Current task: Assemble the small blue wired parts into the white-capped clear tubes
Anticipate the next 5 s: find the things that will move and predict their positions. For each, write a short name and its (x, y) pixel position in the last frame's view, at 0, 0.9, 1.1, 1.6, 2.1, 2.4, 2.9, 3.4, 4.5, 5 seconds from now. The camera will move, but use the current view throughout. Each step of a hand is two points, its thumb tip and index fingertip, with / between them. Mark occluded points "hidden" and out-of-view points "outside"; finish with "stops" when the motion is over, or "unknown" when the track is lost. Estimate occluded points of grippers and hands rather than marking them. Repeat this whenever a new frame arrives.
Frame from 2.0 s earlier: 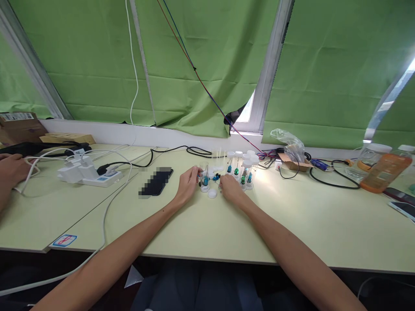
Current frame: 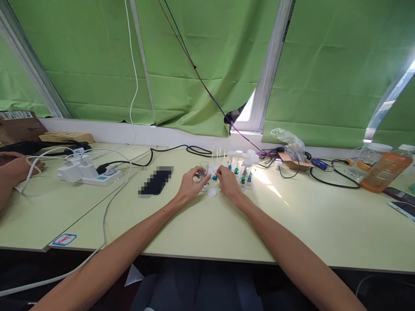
left hand: (211, 175)/(207, 174) (209, 176)/(207, 169) (208, 175)/(207, 168) (204, 174)/(204, 167) (202, 173)/(203, 166) (202, 175)/(204, 168) (207, 176)/(209, 169) (209, 177)/(210, 169) (203, 169)/(196, 171) (207, 172)/(201, 172)
right hand: (219, 174)/(216, 176) (221, 167)/(217, 168) (222, 166)/(218, 166) (222, 168)/(218, 167) (227, 167)/(223, 165) (228, 168)/(225, 165) (222, 168)/(219, 167) (220, 168)/(217, 168) (202, 195)/(208, 188) (207, 189)/(209, 186)

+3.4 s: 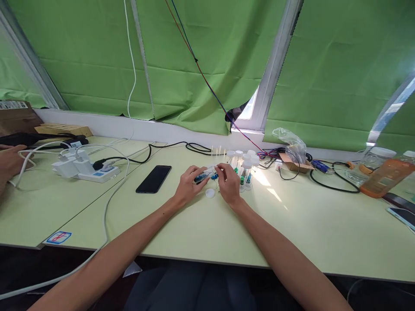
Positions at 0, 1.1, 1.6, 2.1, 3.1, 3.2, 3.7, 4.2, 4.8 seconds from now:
round white cap: (210, 194) (210, 194) (209, 188) (213, 180) (223, 173) (222, 173) (220, 173) stops
left hand: (208, 177)/(208, 169) (202, 169)/(195, 170) (205, 172)/(200, 171) (209, 175)/(205, 174) (212, 185)/(211, 174) (212, 185)/(211, 175) (212, 185)/(214, 175) stops
right hand: (219, 168)/(216, 169) (200, 195)/(206, 188) (205, 189)/(207, 185) (209, 179)/(211, 177) (221, 167)/(217, 164) (220, 167)/(216, 165) (217, 168)/(214, 173) (216, 171)/(217, 179) (215, 171)/(219, 180)

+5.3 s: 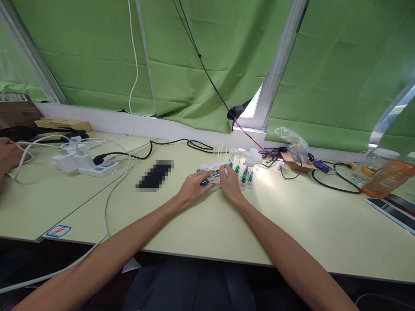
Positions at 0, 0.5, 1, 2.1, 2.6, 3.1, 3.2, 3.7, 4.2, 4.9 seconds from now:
right hand: (222, 166)/(222, 175) (224, 167)/(224, 175) (222, 170)/(223, 177) (220, 170)/(222, 177) (221, 172)/(222, 179) (221, 172)/(222, 179) (221, 172)/(222, 179) (216, 168)/(219, 169) (214, 169)/(218, 170) (221, 170)/(225, 178)

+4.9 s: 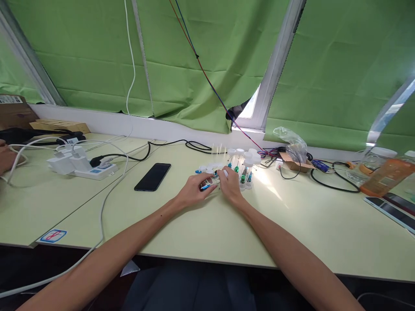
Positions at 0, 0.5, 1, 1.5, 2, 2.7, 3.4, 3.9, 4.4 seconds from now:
clear tube with blue parts: (207, 184) (208, 183) (205, 173) (202, 165) (211, 166) (226, 165) (230, 168) stops
round white cap: (225, 174) (225, 174) (222, 168) (206, 147) (212, 147) (227, 148) (231, 152) (232, 156) (235, 157)
left hand: (216, 186)/(215, 179) (215, 186)/(215, 180) (212, 176)/(209, 170) (208, 163)/(204, 157) (218, 164)/(213, 159) (234, 162)/(229, 158) (237, 170)/(231, 167) (239, 172)/(233, 169) (240, 174)/(234, 168)
right hand: (220, 171)/(224, 178) (221, 172)/(225, 179) (216, 167)/(218, 166) (209, 182)/(214, 175) (209, 183)/(218, 173) (207, 185)/(216, 175) (200, 190)/(203, 182) (202, 191)/(200, 184) (204, 189)/(200, 185)

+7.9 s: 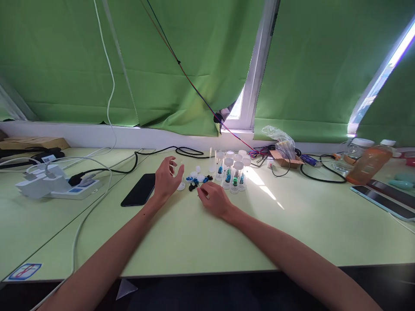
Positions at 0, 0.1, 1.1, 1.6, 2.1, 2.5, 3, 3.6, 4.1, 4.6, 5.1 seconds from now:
clear tube with thin stick: (181, 179) (181, 179) (181, 179) (184, 173) (186, 169) stops
left hand: (183, 166)/(177, 159) (184, 167)/(178, 160) (185, 170)/(177, 159) (186, 167)/(181, 163) (185, 168)/(178, 163) (193, 180)/(195, 182) (195, 181)/(194, 184) (194, 179)/(194, 183) (202, 184)/(204, 186) (195, 180)/(195, 182) (197, 180)/(195, 184)
right hand: (199, 189)/(203, 198) (200, 189)/(202, 196) (209, 187)/(205, 183) stops

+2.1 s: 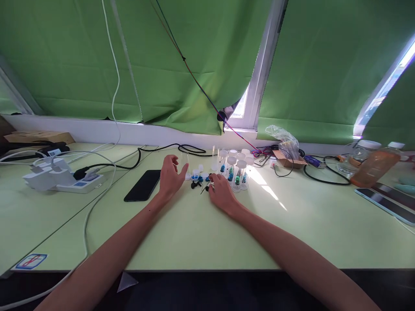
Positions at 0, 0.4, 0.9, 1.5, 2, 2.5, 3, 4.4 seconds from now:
left hand: (188, 165)/(181, 160) (195, 177)/(197, 179) (197, 178)/(196, 182) (196, 177)/(196, 181) (204, 182)/(205, 184) (197, 178)/(196, 179) (198, 177)/(197, 181) (198, 172)/(198, 177)

